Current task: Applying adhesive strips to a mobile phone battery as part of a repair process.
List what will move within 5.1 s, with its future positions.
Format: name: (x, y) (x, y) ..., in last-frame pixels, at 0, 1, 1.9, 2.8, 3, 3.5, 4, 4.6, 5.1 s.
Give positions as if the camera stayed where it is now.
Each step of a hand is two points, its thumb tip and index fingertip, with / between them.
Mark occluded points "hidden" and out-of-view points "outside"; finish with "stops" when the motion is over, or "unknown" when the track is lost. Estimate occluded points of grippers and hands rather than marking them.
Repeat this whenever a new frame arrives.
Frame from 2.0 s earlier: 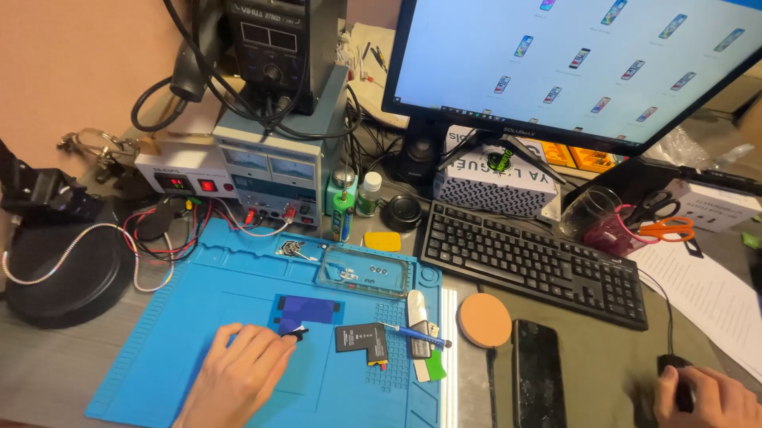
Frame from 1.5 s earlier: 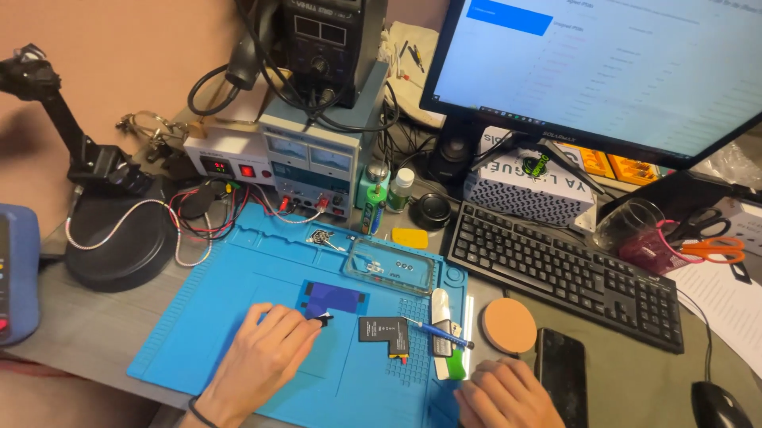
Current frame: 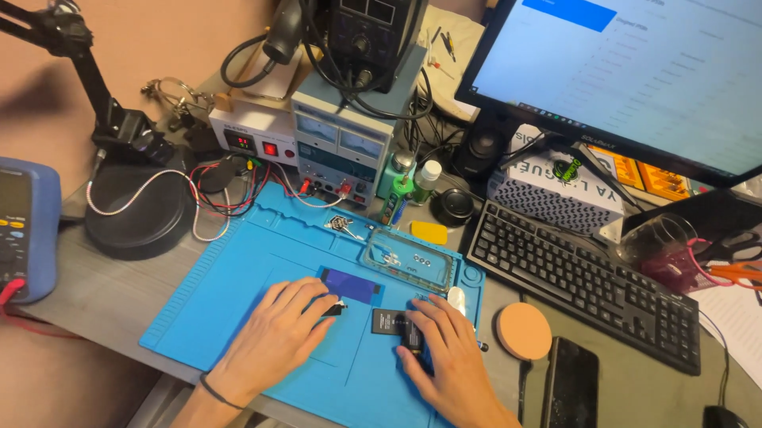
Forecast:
black L-shaped phone battery: (396, 325) (387, 325) (377, 320) (382, 328) (381, 328) (380, 327) (380, 327) (378, 331) (393, 346)
left hand: (332, 320)/(335, 301) (370, 336)/(371, 308) (370, 333)/(353, 315) (377, 366)/(351, 348) (376, 366)/(353, 350) (324, 315)/(321, 266) (377, 361)/(385, 301) (378, 365)/(380, 320) (377, 365)/(387, 343)
right hand: (400, 349)/(406, 315) (430, 314)/(428, 312) (393, 351)/(408, 322) (403, 332)/(405, 312) (403, 331)/(405, 309) (403, 331)/(404, 310) (402, 335)/(408, 309) (403, 334)/(404, 304) (392, 355)/(408, 343)

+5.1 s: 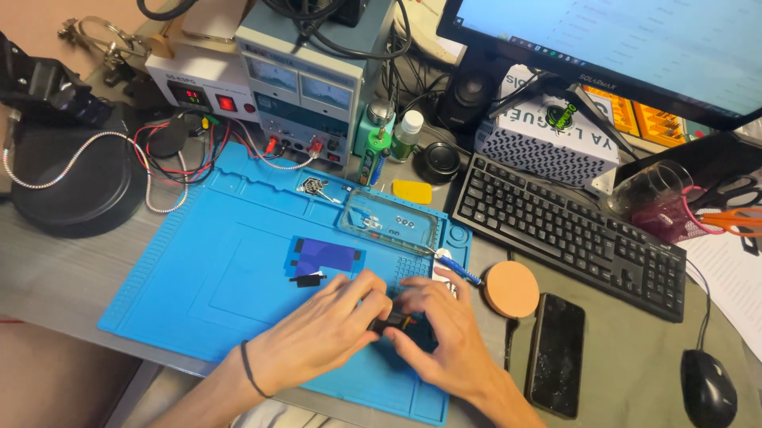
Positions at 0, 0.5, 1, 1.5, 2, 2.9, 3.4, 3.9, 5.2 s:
black L-shaped phone battery: (388, 319) (378, 321) (375, 321) (372, 321) (379, 325) (362, 321) (362, 329) (360, 329) (358, 293)
blue battery adhesive strip sheet: (326, 256) (326, 256) (327, 255) (328, 256) (330, 256) (351, 278) (351, 301) (348, 299) (391, 289)
left hand: (372, 338)/(381, 316) (324, 277)/(322, 262) (321, 266)/(312, 247) (332, 266)/(312, 243) (331, 271)/(316, 247) (356, 287)/(346, 281) (354, 307)/(345, 305) (357, 298)/(339, 305) (380, 333)/(363, 333)
right hand: (386, 330)/(403, 317) (391, 333)/(390, 338) (399, 330)/(392, 331) (412, 323)/(389, 319) (409, 343)/(388, 319) (380, 352)/(381, 326) (375, 350)/(383, 330) (367, 350)/(378, 318) (415, 308)/(414, 319)

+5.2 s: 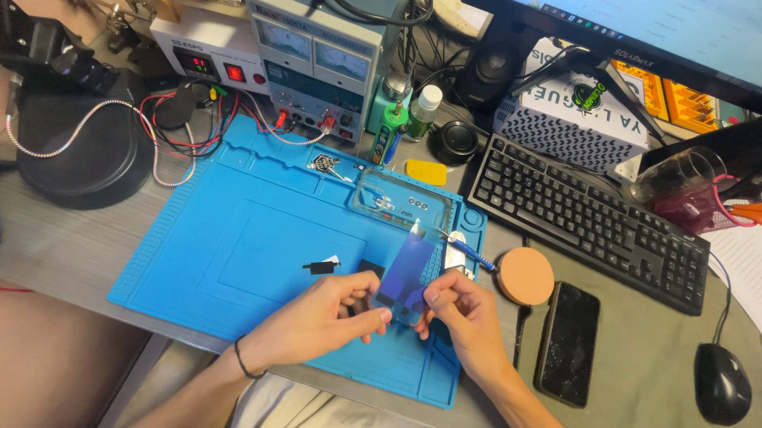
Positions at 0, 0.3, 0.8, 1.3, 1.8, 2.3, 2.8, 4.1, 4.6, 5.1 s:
blue battery adhesive strip sheet: (405, 272) (409, 278) (411, 283) (426, 300) (427, 309) (427, 308) (427, 306) (424, 310) (415, 303) (413, 299)
left hand: (391, 315)/(373, 315) (383, 300)/(378, 300) (386, 298)/(375, 315) (398, 325)/(377, 325) (387, 306)/(374, 305) (386, 304)/(369, 307) (386, 302)/(382, 303) (388, 307)/(381, 305) (373, 308)/(375, 321) (372, 296)/(372, 315)
right hand: (427, 292)/(426, 302) (423, 297)/(423, 306) (428, 299)/(426, 318) (425, 301)/(421, 327) (423, 316)/(422, 333) (419, 314)/(415, 315) (421, 310)/(416, 313) (416, 318)/(412, 324) (443, 324)/(429, 296) (427, 312)/(429, 294)

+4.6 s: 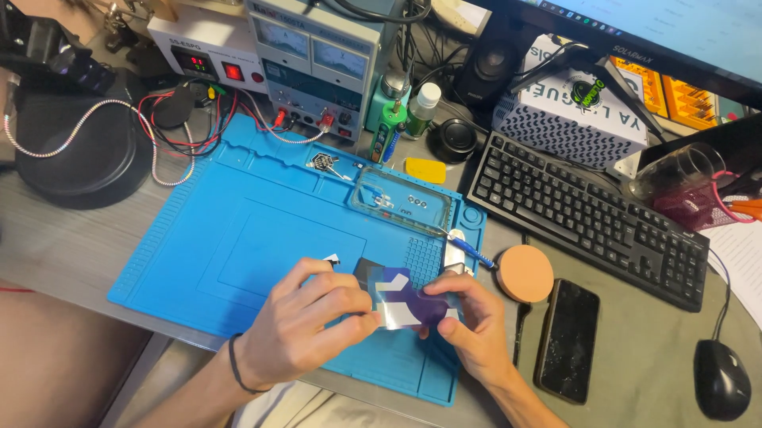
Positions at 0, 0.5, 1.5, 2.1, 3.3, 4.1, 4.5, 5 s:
blue battery adhesive strip sheet: (414, 301) (412, 297) (408, 290) (403, 274) (405, 271) (405, 293) stops
left hand: (373, 306)/(374, 320) (371, 294)/(371, 313) (382, 288)/(373, 313) (369, 274)/(354, 299) (365, 272)/(364, 283) (378, 290)/(367, 288) (376, 288)/(374, 282) (379, 280)/(369, 285)
right hand: (443, 322)/(428, 294) (426, 311)/(428, 292) (436, 289)/(425, 284) (449, 287)/(426, 270) (444, 286)/(435, 270) (419, 309)/(418, 299) (414, 313)/(415, 302) (413, 315)/(414, 304)

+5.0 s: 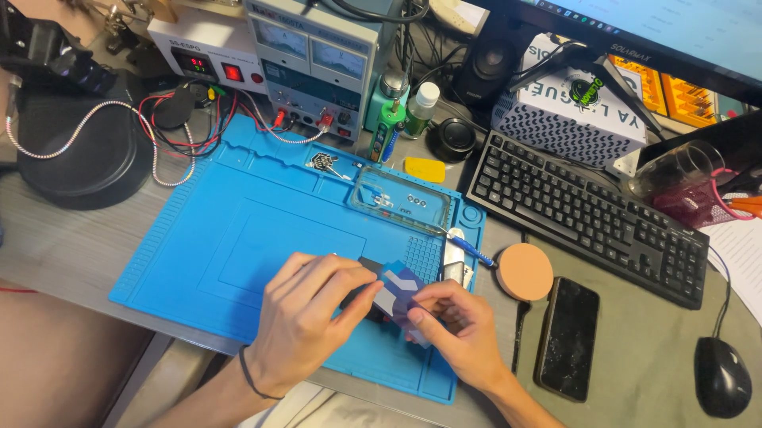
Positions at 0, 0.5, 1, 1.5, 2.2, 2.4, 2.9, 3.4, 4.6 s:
blue battery adhesive strip sheet: (405, 297) (405, 297) (404, 298) (405, 299) (404, 299) (405, 298) (421, 295) stops
left hand: (378, 279)/(367, 283) (389, 299)/(388, 269) (377, 287)/(376, 277) (385, 299)/(382, 276) (378, 284)/(376, 280) (375, 285)/(377, 269) (377, 295)/(376, 300) (383, 294)/(386, 307) (384, 293)/(391, 288)
right hand: (412, 314)/(413, 303) (413, 309)/(412, 302) (417, 305)/(413, 303) (417, 305)/(415, 301) (415, 307)/(414, 304) (415, 307)/(414, 303) (430, 292)/(447, 265) (434, 288)/(432, 281) (434, 289)/(432, 280)

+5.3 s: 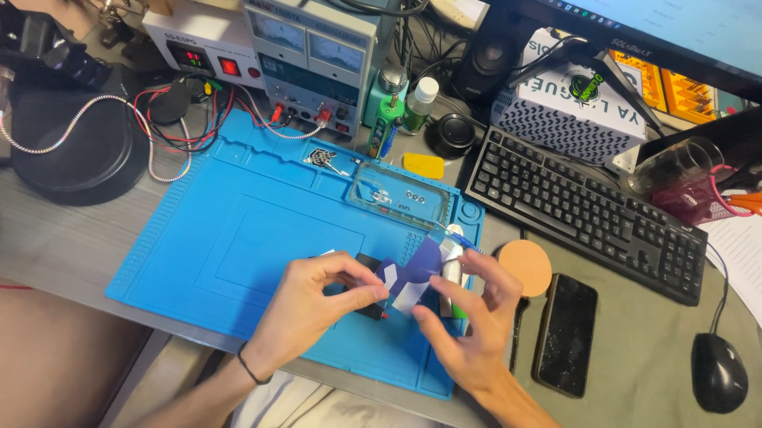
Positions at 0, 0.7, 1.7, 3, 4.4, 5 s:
left hand: (384, 292)/(379, 291) (401, 310)/(392, 311) (400, 318)/(403, 283) (392, 296)/(397, 284) (382, 281)/(385, 282) (375, 273)/(374, 283)
right hand: (418, 303)/(434, 281) (399, 316)/(399, 314) (411, 307)/(411, 311) (422, 295)/(421, 303) (429, 295)/(425, 305) (430, 294)/(428, 305)

